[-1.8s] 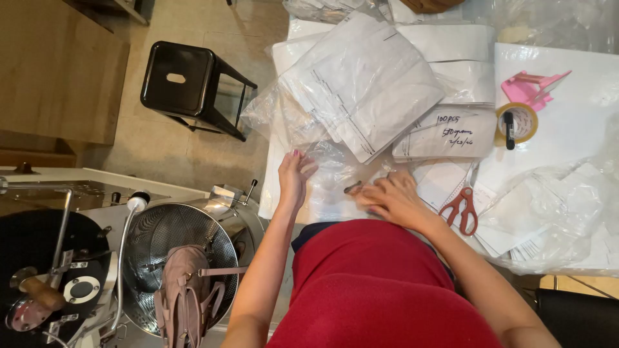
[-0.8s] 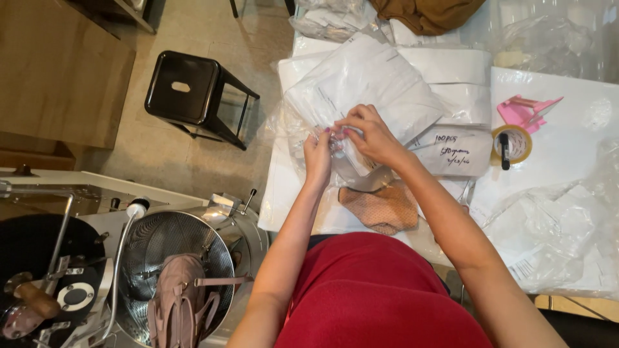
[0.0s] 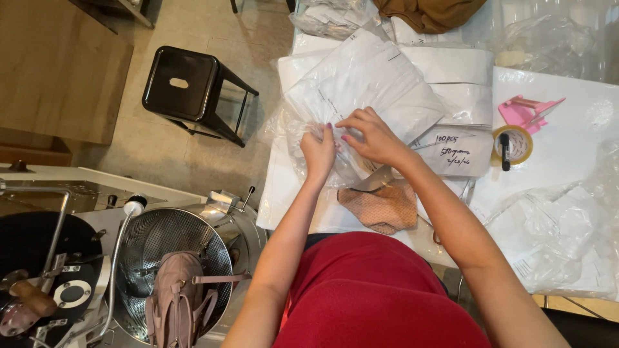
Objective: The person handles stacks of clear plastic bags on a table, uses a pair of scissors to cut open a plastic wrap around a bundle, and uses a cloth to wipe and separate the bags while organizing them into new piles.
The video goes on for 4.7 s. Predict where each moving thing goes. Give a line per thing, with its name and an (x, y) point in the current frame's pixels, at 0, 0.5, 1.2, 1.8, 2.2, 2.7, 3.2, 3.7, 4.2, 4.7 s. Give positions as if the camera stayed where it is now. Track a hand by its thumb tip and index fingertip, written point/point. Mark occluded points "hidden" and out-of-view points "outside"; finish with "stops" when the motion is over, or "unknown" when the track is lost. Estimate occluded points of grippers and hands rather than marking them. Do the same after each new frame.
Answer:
strip of clear tape: hidden (335, 129) (384, 111) (467, 81) (342, 176) (276, 227) (237, 216) (250, 145) (267, 138) (257, 137)
left hand: (330, 127)/(329, 140) (329, 125)/(325, 133) (325, 126)/(323, 133) (298, 144)/(268, 138) (331, 198)/(327, 172) (285, 228)/(282, 225) (234, 215)/(234, 216) (247, 144)/(240, 141) (268, 133)/(259, 132) (260, 132)/(251, 131)
right hand: (344, 136)/(337, 128) (339, 135)/(338, 134) (420, 95)/(425, 97) (486, 66)/(493, 69) (354, 159)/(356, 155) (271, 226)/(270, 227) (243, 229)/(234, 203) (258, 147)/(262, 149) (275, 139)/(279, 140) (272, 136)/(273, 136)

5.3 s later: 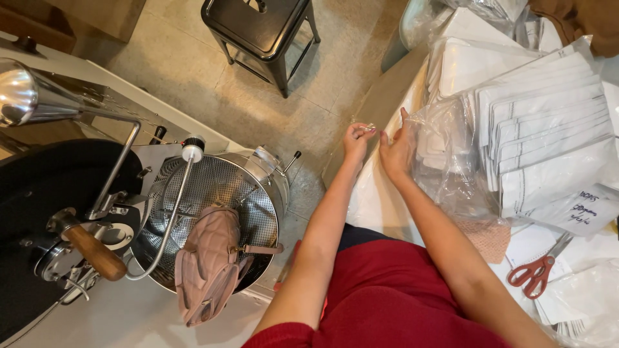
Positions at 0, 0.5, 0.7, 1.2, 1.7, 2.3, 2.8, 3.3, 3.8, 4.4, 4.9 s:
clear plastic bag of white pouches: (530, 137) (530, 137) (530, 137) (530, 137) (530, 137) (530, 137) (530, 137) (530, 137) (530, 137) (533, 125) (589, 138)
peach cloth with dark trim: (488, 239) (488, 239) (488, 239) (488, 239) (488, 239) (488, 239) (488, 239) (490, 238) (604, 253) (611, 122) (591, 218)
left hand: (376, 129)/(367, 123) (377, 129)/(370, 122) (373, 126)/(364, 120) (382, 130)/(368, 126) (378, 127)/(362, 130) (350, 132)/(345, 132) (413, 160)/(408, 151) (478, 244)/(478, 242) (596, 274)/outside (521, 198)/(580, 171) (585, 172)/outside
right hand: (384, 133)/(403, 109) (369, 152)/(373, 134) (369, 147)/(391, 126) (377, 183)/(382, 161) (385, 202)/(385, 182) (385, 210)/(381, 198) (452, 222)/(447, 210) (530, 261)/(528, 253) outside (611, 135)/(615, 114) outside

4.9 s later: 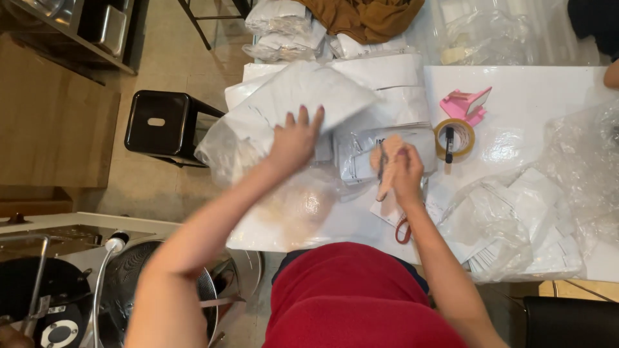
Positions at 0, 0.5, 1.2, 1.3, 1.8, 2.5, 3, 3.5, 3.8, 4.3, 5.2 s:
clear plastic bag of white pouches: (290, 114) (300, 96) (348, 167) (346, 169) (344, 174) (338, 184) (333, 187) (332, 187) (332, 187) (343, 197) (343, 198)
peach cloth with dark trim: (389, 162) (434, 168) (360, 132) (386, 137) (403, 152) (387, 106) (333, 133) (400, 138) (349, 135) (348, 181) (446, 194)
left hand: (305, 137)/(322, 110) (264, 81)/(257, 67) (313, 177)/(301, 159) (311, 177)/(300, 159) (309, 180)/(297, 161) (298, 128)/(294, 119) (281, 131)/(282, 132) (276, 138)/(265, 118) (339, 175)/(346, 155) (311, 202)/(291, 189) (334, 226)/(319, 206)
right hand: (401, 151)/(395, 148) (456, 157)/(442, 146) (329, 125)/(325, 109) (353, 121)/(349, 108) (385, 179)/(394, 159) (392, 123)/(383, 115) (332, 143)/(328, 129) (403, 141)/(397, 151) (366, 134)/(361, 116) (329, 220)/(323, 208) (356, 236)/(392, 202)

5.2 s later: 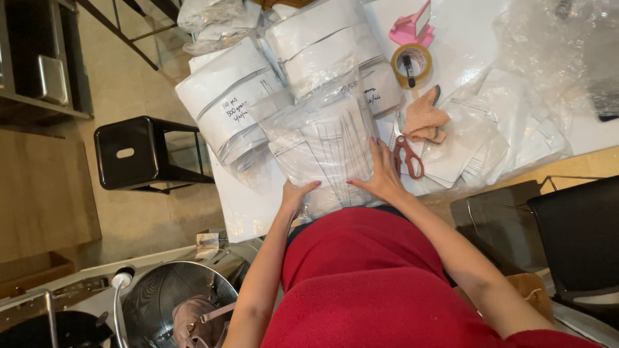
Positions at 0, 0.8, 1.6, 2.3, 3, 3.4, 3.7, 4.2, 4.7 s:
clear plastic bag of white pouches: (324, 150) (327, 137) (390, 110) (473, 100) (324, 126) (272, 112) (251, 80) (247, 83) (247, 83)
left hand: (325, 181)/(306, 170) (326, 175)/(294, 147) (358, 206)/(357, 206) (440, 166)/(432, 134) (342, 203)/(315, 175) (294, 177)/(267, 161) (274, 154)/(255, 133) (272, 202)/(272, 186) (266, 203)/(271, 186)
right hand: (348, 182)/(371, 138) (350, 165)/(381, 137) (412, 193)/(441, 142) (479, 170)/(516, 135) (375, 171)/(380, 128) (321, 160)/(329, 113) (294, 108)/(304, 74) (342, 124)/(353, 113) (409, 127)/(410, 131)

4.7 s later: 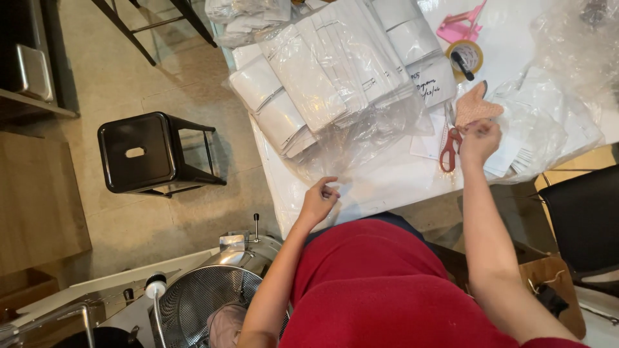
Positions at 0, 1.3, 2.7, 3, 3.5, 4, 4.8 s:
clear plastic bag of white pouches: (339, 72) (339, 72) (339, 72) (339, 72) (328, 66) (335, 71) (337, 72)
peach cloth with dark trim: (476, 108) (329, 197) (330, 191) (345, 160) (363, 1) (372, 10) (345, 4)
left hand: (334, 197)/(337, 179) (322, 186)/(321, 186) (321, 189)/(314, 168) (309, 184)/(305, 171) (316, 135)/(316, 124) (343, 104)/(331, 78) (345, 105)/(331, 78)
right hand: (472, 119)/(474, 122) (330, 188)/(325, 171) (337, 192)/(314, 175) (358, 143)/(352, 136) (340, 55)/(339, 48) (342, 23)/(342, 0) (323, 18)/outside

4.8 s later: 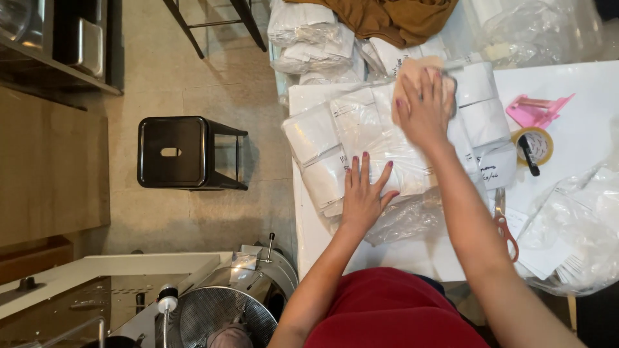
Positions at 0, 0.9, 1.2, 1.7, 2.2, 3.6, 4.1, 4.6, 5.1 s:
clear plastic bag of white pouches: (397, 150) (408, 163) stops
peach cloth with dark trim: (422, 82) (456, 255) (449, 275) (462, 273) (387, 284) (493, 290) (365, 230) (338, 222) (457, 215)
left hand: (400, 193)/(391, 162) (389, 259)/(362, 232) (376, 241)/(368, 230) (366, 257)/(362, 241) (401, 268)/(396, 265) (354, 244)/(351, 237) (354, 243)/(353, 237) (357, 247)/(353, 241) (377, 254)/(375, 242)
right hand: (397, 100)/(402, 78) (473, 259)/(474, 253) (467, 279)/(467, 272) (489, 276)/(483, 280) (392, 293)/(393, 286) (503, 284)/(511, 281) (340, 262)/(349, 255) (331, 210)/(343, 205) (482, 198)/(451, 180)

